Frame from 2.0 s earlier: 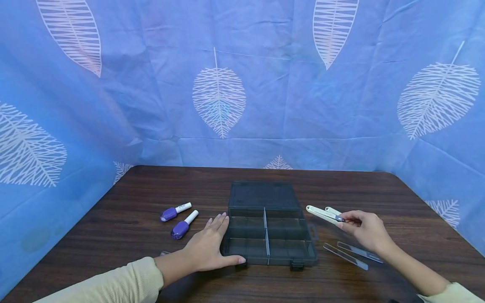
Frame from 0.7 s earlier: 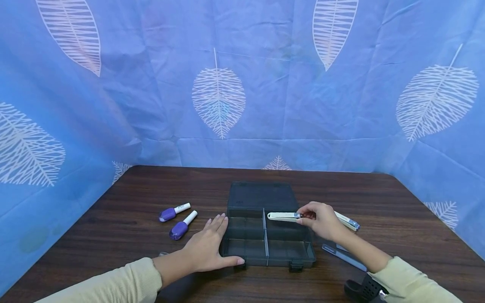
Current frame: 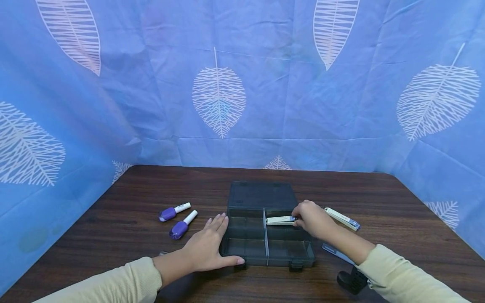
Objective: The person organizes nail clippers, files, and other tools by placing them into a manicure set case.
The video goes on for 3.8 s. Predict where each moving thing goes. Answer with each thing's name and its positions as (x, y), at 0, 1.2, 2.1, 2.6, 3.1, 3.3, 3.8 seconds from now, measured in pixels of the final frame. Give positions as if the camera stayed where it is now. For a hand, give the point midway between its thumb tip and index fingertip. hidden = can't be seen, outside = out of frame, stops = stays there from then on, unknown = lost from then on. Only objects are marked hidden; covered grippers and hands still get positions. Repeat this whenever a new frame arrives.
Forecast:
right hand: (297, 222) (307, 209) (351, 212) (358, 221) (360, 224) stops

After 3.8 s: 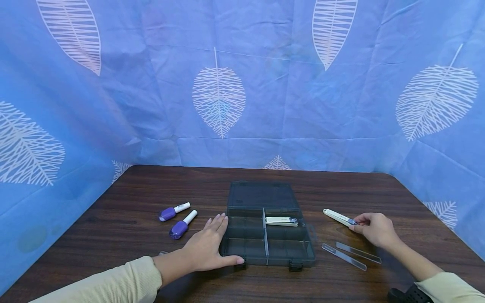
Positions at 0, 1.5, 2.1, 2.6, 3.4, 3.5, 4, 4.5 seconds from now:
cream nail clipper: (340, 218) (321, 210) (300, 213) (285, 219) (283, 224) stops
right hand: (359, 225) (340, 215) (319, 216) (305, 219) (298, 224) stops

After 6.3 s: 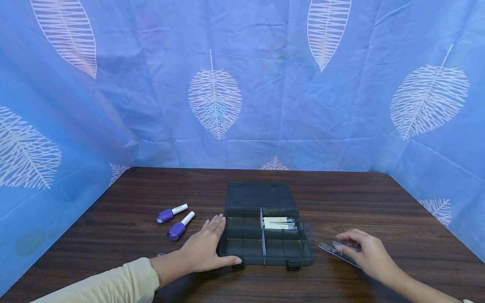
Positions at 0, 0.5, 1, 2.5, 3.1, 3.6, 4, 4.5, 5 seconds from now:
clear glass nail file: (340, 255) (340, 255) (340, 255) (330, 236) (305, 232) (289, 236) (281, 240) (282, 243) (282, 243)
right hand: (343, 245) (352, 259) (359, 262) (350, 246) (326, 239) (308, 239) (301, 241) (299, 246) (299, 247)

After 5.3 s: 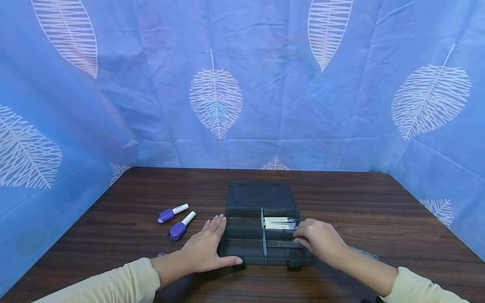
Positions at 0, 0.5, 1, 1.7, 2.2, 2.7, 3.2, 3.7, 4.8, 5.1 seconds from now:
clear glass nail file: (365, 253) (365, 253) (365, 253) (365, 253) (358, 253) (357, 251) (353, 248) (326, 225) (284, 246) (284, 251)
right hand: (300, 241) (317, 230) (341, 236) (365, 250) (376, 255) (377, 256) (373, 253) (348, 234) (304, 245) (301, 250)

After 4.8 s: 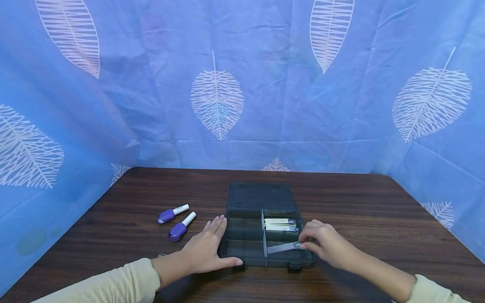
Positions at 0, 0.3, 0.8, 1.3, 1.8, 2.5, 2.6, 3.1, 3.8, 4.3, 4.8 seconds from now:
purple nail polish bottle: (181, 228) (181, 228) (181, 228) (181, 228) (181, 228) (181, 228) (181, 228) (183, 225) (184, 223) (207, 212) (232, 214)
left hand: (240, 238) (239, 238) (239, 238) (239, 238) (233, 231) (186, 224) (184, 227) (183, 232) (184, 229) (205, 217) (230, 215)
right hand: (305, 247) (302, 252) (303, 257) (297, 229) (306, 239) stops

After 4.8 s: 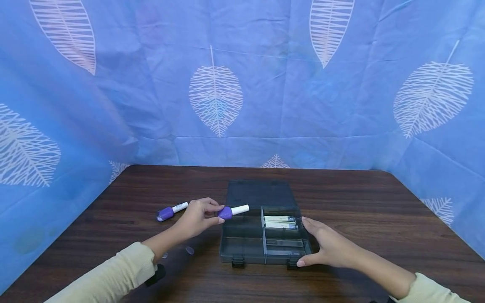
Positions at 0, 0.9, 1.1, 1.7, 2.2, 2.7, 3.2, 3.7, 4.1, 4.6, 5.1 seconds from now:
purple nail polish bottle: (231, 212) (244, 218) stops
left hand: (229, 214) (243, 219) (241, 222) (241, 220) (237, 204) (217, 195) (188, 197) (174, 204) (170, 212) (168, 215) (168, 216)

